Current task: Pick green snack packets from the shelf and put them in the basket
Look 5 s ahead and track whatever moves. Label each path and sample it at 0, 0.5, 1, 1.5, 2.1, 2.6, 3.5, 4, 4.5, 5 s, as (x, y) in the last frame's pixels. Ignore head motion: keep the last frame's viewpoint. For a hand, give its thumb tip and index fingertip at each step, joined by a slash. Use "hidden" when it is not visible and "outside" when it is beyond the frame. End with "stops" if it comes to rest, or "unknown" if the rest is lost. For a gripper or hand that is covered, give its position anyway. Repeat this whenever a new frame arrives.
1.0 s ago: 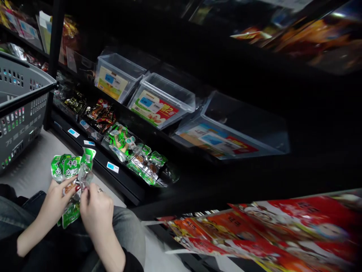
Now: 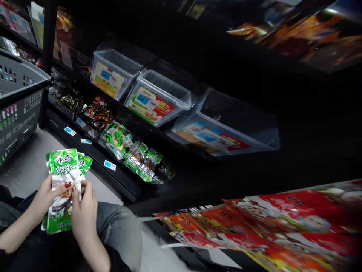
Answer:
bunch of green snack packets: (64, 190) (66, 190) (66, 190) (67, 192) (68, 192) (67, 193) (70, 193) (57, 175) (60, 180) (64, 175)
blue and white price tag: (110, 165) (110, 165) (108, 164) (114, 167) (143, 169) hidden hidden hidden hidden hidden
green and silver snack packet: (149, 165) (149, 165) (149, 165) (149, 165) (149, 165) (151, 161) (156, 162) (77, 178) (86, 177) (71, 178)
left hand: (70, 181)/(67, 176) (74, 188)/(69, 179) (73, 184)/(68, 175) (74, 185)/(69, 178) (75, 185)/(69, 178) (75, 184)/(68, 172) (75, 185)/(71, 167) (62, 170)/(66, 169) (68, 174)/(69, 171) (66, 174)/(66, 176)
right hand: (77, 188)/(77, 185) (78, 190)/(78, 184) (108, 166)/(110, 162) (119, 170)/(117, 168) (150, 170)/(148, 170) (147, 168)/(148, 167) (159, 163)/(160, 162) (82, 176)/(81, 165) (85, 178)/(85, 168) (61, 197)/(59, 177)

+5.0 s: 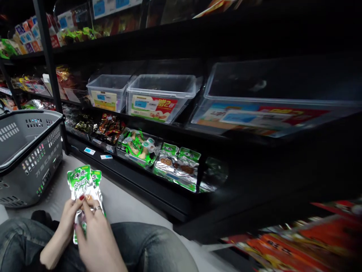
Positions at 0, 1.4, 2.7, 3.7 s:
bunch of green snack packets: (84, 196) (89, 211) stops
green and silver snack packet: (186, 168) (186, 157) (100, 207) (93, 209)
left hand: (85, 196)/(86, 198) (91, 200)/(92, 202) (91, 198)/(92, 195) (94, 204)/(93, 196)
right hand: (83, 219)/(80, 199) (177, 151)/(181, 151) (100, 190)/(98, 181) (96, 196)/(100, 195)

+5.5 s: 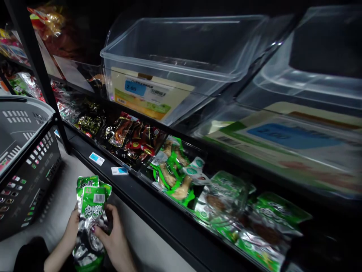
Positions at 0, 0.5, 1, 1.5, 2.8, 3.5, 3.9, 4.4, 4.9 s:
bunch of green snack packets: (90, 219) (90, 224) (87, 217) (87, 216) (90, 223) (88, 217) (88, 219) (86, 220) (87, 228)
green and silver snack packet: (92, 224) (96, 229) (142, 230) (127, 214) (91, 228) (120, 227) (164, 252) (149, 235) (145, 243)
left hand: (93, 213)/(92, 211) (90, 210)/(91, 213) (86, 205)/(88, 210) (87, 206)/(86, 212) (88, 217)/(86, 217) (90, 215)/(93, 208) (89, 214)/(91, 207) (84, 213)/(84, 204) (79, 218)/(78, 209)
right hand: (97, 227)/(102, 206) (103, 219)/(108, 227) (143, 217)/(126, 222) (138, 208)/(138, 214) (110, 226)/(112, 218) (131, 212)/(130, 208) (152, 217)/(134, 221) (164, 209)/(138, 204) (138, 213)/(136, 194)

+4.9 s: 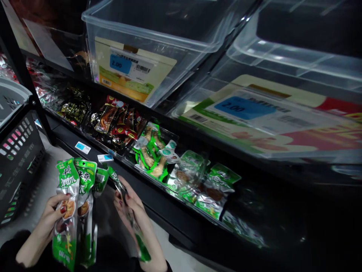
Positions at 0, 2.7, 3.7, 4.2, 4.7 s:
bunch of green snack packets: (76, 212) (81, 205) (75, 207) (73, 213) (68, 214)
green and silver snack packet: (129, 215) (88, 206) (150, 207) (113, 200) (118, 199)
left hand: (67, 204)/(65, 196) (75, 194)/(78, 194) (72, 195)/(69, 186) (67, 203)/(66, 198) (65, 199)/(66, 197)
right hand: (123, 192)/(121, 175) (97, 198)/(99, 202) (138, 190)/(132, 197) (126, 186)/(129, 197) (123, 188)/(124, 183)

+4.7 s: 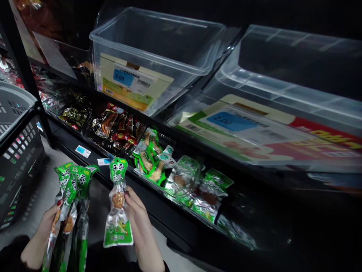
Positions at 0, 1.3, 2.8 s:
bunch of green snack packets: (69, 218) (81, 218) (85, 213)
green and silver snack packet: (118, 202) hidden (94, 216)
left hand: (66, 203)/(67, 201) (75, 201)/(76, 193) (82, 201)/(80, 203)
right hand: (123, 192)/(124, 187) (103, 198)/(94, 196) (99, 202)/(96, 191)

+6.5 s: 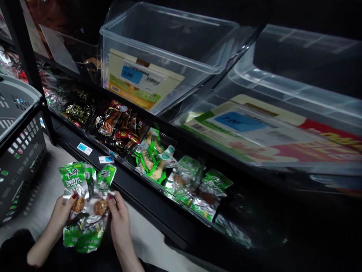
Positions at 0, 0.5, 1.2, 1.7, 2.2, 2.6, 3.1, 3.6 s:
bunch of green snack packets: (78, 204) (76, 205) (76, 207) (94, 219) (89, 217) (85, 213) (82, 213) (78, 207)
green and silver snack packet: (98, 208) (138, 216) (130, 210) hidden hidden hidden hidden (119, 200)
left hand: (79, 192)/(78, 203) (77, 191)/(77, 200) (76, 191)/(74, 198) (79, 205)/(79, 212) (79, 205)/(76, 210) (81, 203)/(81, 203) (81, 200)/(81, 207) (78, 195)/(80, 191)
right hand: (107, 196)/(105, 196) (127, 199)/(123, 206) (129, 189)/(126, 193) unknown

